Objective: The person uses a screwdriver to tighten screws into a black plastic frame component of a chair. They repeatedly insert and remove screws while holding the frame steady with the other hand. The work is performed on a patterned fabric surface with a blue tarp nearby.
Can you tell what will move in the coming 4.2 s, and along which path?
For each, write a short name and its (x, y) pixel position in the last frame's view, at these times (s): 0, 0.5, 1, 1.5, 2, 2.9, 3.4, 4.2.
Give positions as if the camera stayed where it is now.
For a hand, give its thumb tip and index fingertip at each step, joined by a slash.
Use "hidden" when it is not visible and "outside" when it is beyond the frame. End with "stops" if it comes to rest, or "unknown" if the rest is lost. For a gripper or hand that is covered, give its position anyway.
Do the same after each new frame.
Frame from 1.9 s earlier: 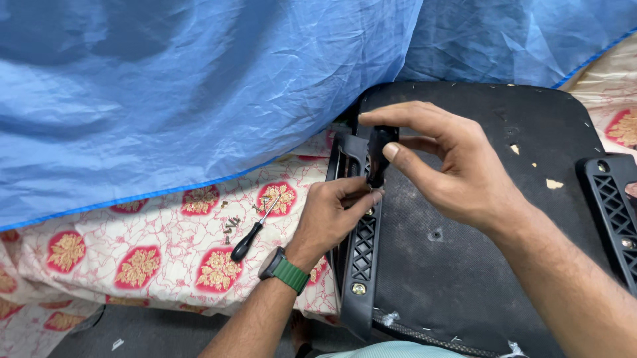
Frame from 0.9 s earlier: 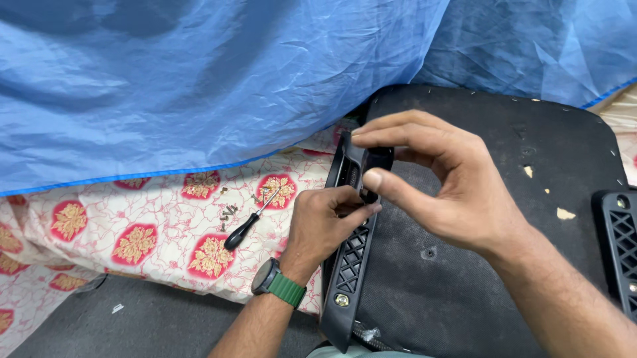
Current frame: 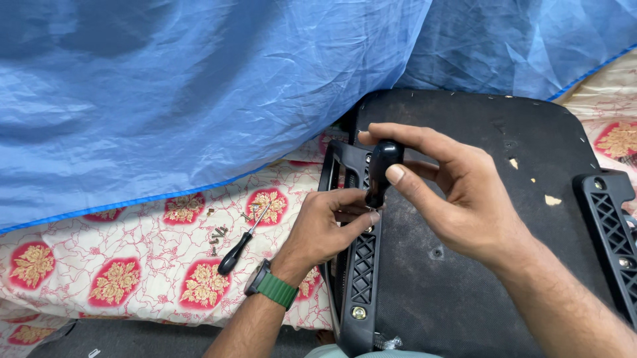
Phillips screwdriver with glossy black handle: (379, 183) (393, 185) (388, 182) (367, 192) (356, 187) (364, 185) (352, 185) (373, 203)
left hand: (377, 216)/(377, 203) (379, 216)/(380, 207) (385, 217)/(385, 207) (371, 222)/(382, 214) (363, 222)/(379, 219) (369, 224)/(376, 210) (377, 229)/(372, 216) (372, 230)/(373, 218)
right hand: (393, 176)/(378, 133) (408, 169)/(393, 139) (398, 160)/(427, 132) (374, 177)/(403, 151) (369, 179)/(387, 150) (369, 173)/(394, 140) (368, 176)/(389, 132) (382, 174)/(432, 131)

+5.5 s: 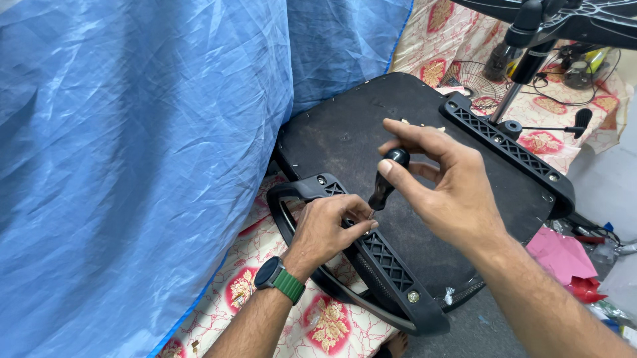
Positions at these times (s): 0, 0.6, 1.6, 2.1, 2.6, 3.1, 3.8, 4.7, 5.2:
Phillips screwdriver with glossy black handle: (383, 189) (393, 194) (436, 166) (432, 172) (416, 173) (371, 159) (409, 186) (391, 208) (390, 209)
flathead screwdriver with ribbed black handle: hidden hidden (255, 340) (255, 340) (255, 340) (255, 340) (266, 318) (332, 288) (327, 276)
left hand: (372, 225)/(367, 217) (379, 228)/(373, 218) (364, 232)/(361, 226) (357, 230)/(362, 225) (290, 230)/(289, 227) (251, 324)/(239, 325) (274, 284)/(283, 291) (351, 258)/(345, 261) (349, 255)/(341, 252)
right hand: (387, 168)/(388, 124) (389, 162)/(387, 114) (448, 129)/(458, 107) (443, 140)/(452, 118) (436, 128)/(438, 113) (412, 144)/(390, 169) (402, 201)/(399, 206) (387, 224)/(387, 230) (386, 224)/(386, 231)

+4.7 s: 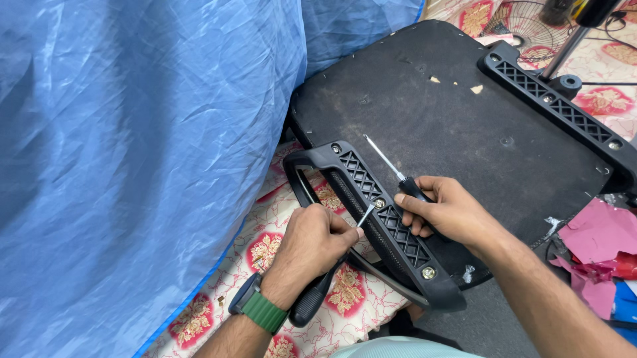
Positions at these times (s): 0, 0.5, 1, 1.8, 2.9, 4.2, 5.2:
Phillips screwdriver with glossy black handle: (405, 183) (404, 184) (401, 185) (390, 190) (296, 243) (307, 285) (305, 272)
flathead screwdriver with ribbed black handle: (331, 266) (326, 255) (317, 238) (344, 235) (254, 303) (275, 300) (280, 291)
small metal screw: (379, 204) (379, 204) (379, 204) (384, 207) (290, 255) (220, 305) hidden
left hand: (357, 234)/(351, 237) (356, 231)/(347, 228) (355, 224)/(342, 226) (359, 234)/(349, 239) (285, 252)/(287, 252) (219, 307)/(219, 301) (253, 286)/(248, 284)
right hand: (400, 200)/(399, 206) (399, 200)/(399, 206) (396, 201)/(396, 208) (388, 212)/(386, 204) (288, 266)/(292, 259) (299, 318)/(307, 303) (299, 299)/(307, 285)

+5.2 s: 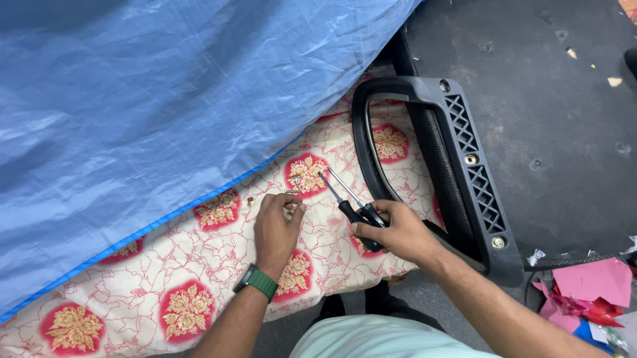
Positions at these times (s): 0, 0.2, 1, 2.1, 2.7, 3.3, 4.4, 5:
Phillips screwdriver with glossy black handle: (365, 209) (389, 186) (605, 99) (563, 104) (565, 108) (633, 88) (552, 103) outside
flathead screwdriver with ribbed black handle: (350, 213) (368, 192) (549, 110) (514, 119) (515, 121) (560, 103) (541, 43) (602, 62)
small metal screw: (298, 202) (330, 178) (456, 133) (497, 155) (489, 162) (488, 164) (499, 163) (499, 163)
left hand: (303, 206)/(298, 202) (332, 181)/(327, 177) (456, 140)/(450, 130) (496, 162)/(494, 146) (494, 171)/(484, 144) (491, 169)/(476, 157) (508, 115)/(497, 106) (527, 133)/(520, 123)
right hand: (353, 231)/(359, 222) (374, 213)/(379, 199) (574, 117)/(552, 111) (535, 129)/(518, 123) (537, 131)/(517, 127) (583, 130)/(574, 106) (533, 120)/(540, 113) (595, 65)/outside

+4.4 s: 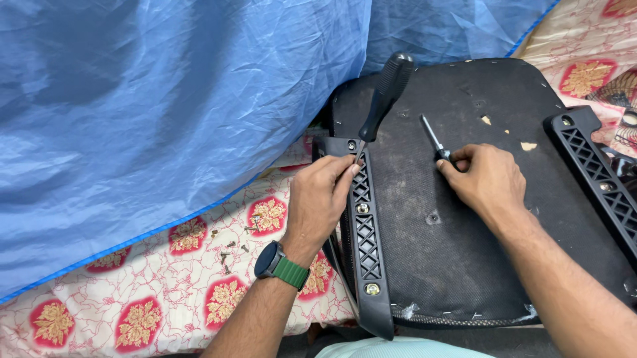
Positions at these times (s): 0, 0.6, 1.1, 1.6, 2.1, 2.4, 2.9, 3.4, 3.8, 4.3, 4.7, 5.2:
Phillips screwdriver with glossy black handle: (442, 155) (396, 178) stops
flathead screwdriver with ribbed black handle: (378, 111) (410, 130) (382, 136) (378, 141) (370, 146) (364, 150) (356, 153) (362, 146) (366, 149) (364, 152) (366, 151) (362, 157)
left hand: (355, 167)/(354, 159) (380, 182)/(381, 173) (367, 193)/(370, 181) (365, 196)/(368, 185) (370, 201)/(367, 188) (368, 199)/(367, 187) (366, 201)/(369, 187) (369, 191)/(368, 179) (368, 196)/(374, 183) (369, 193)/(369, 184) (368, 194)/(370, 183) (370, 198)/(365, 201)
right hand: (440, 168)/(455, 162) (399, 133)/(416, 81) (383, 132)/(394, 83) (377, 137)/(390, 91) (364, 154)/(374, 78) (366, 138)/(353, 87) (362, 140)/(342, 98) (372, 128)/(357, 89) (364, 134)/(354, 93) (372, 141)/(363, 99) (368, 141)/(361, 101) (357, 156)/(346, 109)

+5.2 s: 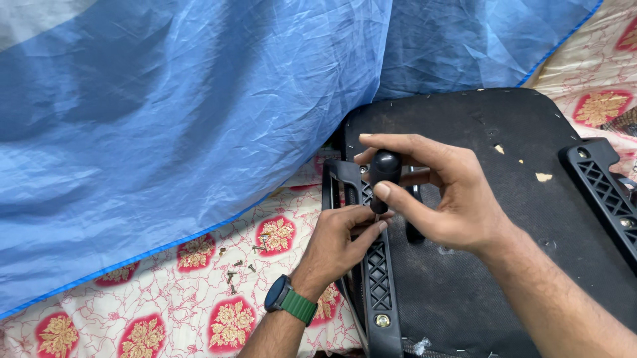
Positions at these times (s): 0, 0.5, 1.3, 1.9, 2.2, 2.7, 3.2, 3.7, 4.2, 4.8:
flathead screwdriver with ribbed black handle: (382, 189) (375, 186) (377, 182) (379, 185) (380, 191) (370, 185) (362, 193) (354, 196) (337, 190) (339, 190)
left hand: (384, 225)/(378, 227) (381, 226)/(376, 225) (383, 220)/(377, 215) (383, 222)/(377, 218) (385, 225)/(380, 217) (376, 238)/(376, 216) (375, 241)/(376, 225) (373, 234)/(372, 223) stops
right hand: (378, 188)/(368, 142) (372, 194)/(370, 145) (370, 185)/(370, 137) (379, 183)/(373, 141) (368, 186)/(366, 147) (379, 173)/(367, 124) (373, 186)/(359, 142) (355, 186)/(359, 143) (344, 183)/(336, 133) (348, 180)/(336, 134)

